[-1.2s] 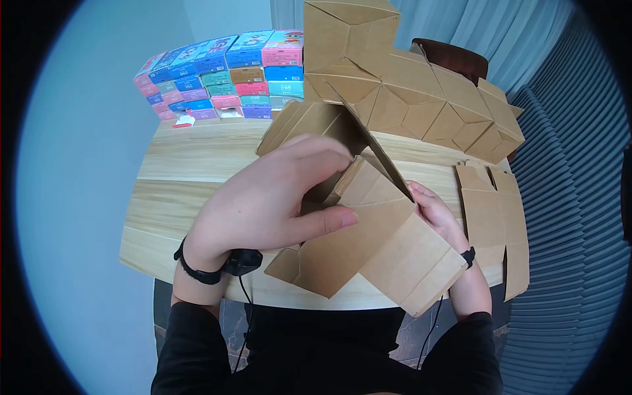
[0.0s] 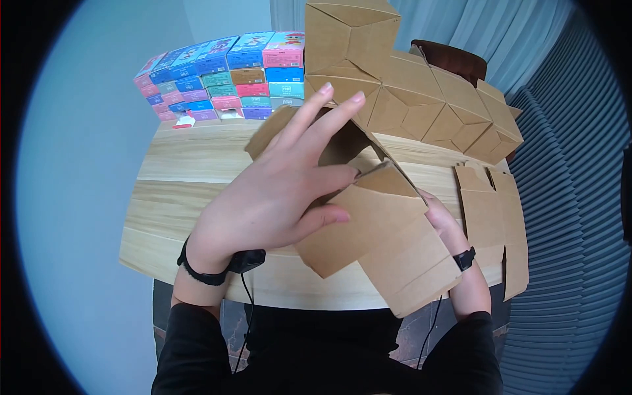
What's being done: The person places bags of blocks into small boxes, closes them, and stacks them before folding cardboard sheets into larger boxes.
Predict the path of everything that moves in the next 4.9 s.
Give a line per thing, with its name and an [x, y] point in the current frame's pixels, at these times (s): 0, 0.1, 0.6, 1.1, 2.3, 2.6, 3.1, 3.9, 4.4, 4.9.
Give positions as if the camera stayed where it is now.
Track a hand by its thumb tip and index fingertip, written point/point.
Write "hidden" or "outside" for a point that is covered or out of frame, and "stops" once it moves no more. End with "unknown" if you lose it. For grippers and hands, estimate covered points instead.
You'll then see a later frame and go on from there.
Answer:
brown cardboard box: [351, 197] [351, 192] [353, 186] [348, 180] [359, 186] [360, 186] [359, 186] [356, 205] [357, 211] [358, 210]
left hand: [347, 223]/[339, 186] [349, 209]/[343, 176] [352, 173]/[354, 151] [349, 162]/[355, 137] [354, 184]/[362, 166] [347, 171]/[342, 162] [343, 136]/[321, 92] [352, 185]/[359, 143] [349, 198]/[363, 163] [352, 201]/[371, 165]
right hand: [409, 187]/[395, 191] [408, 188]/[394, 192] [403, 196]/[391, 189] [404, 191]/[393, 188] [421, 201]/[398, 174] [420, 202]/[400, 173] [417, 205]/[400, 175] [396, 226]/[389, 180] [398, 225]/[387, 182] unknown

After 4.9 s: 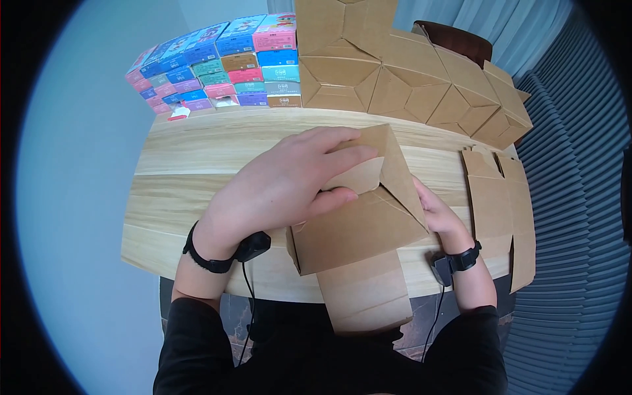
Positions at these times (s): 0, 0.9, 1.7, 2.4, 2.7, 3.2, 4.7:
brown cardboard box: [355, 202] [357, 203] [362, 205] [377, 238] [380, 206] [420, 215] [471, 31]
left hand: [348, 192]/[369, 151] [337, 188]/[348, 171] [290, 240]/[346, 188] [345, 152]/[347, 136] [355, 171]/[360, 170] [365, 158]/[380, 146] [417, 63]/[432, 70]

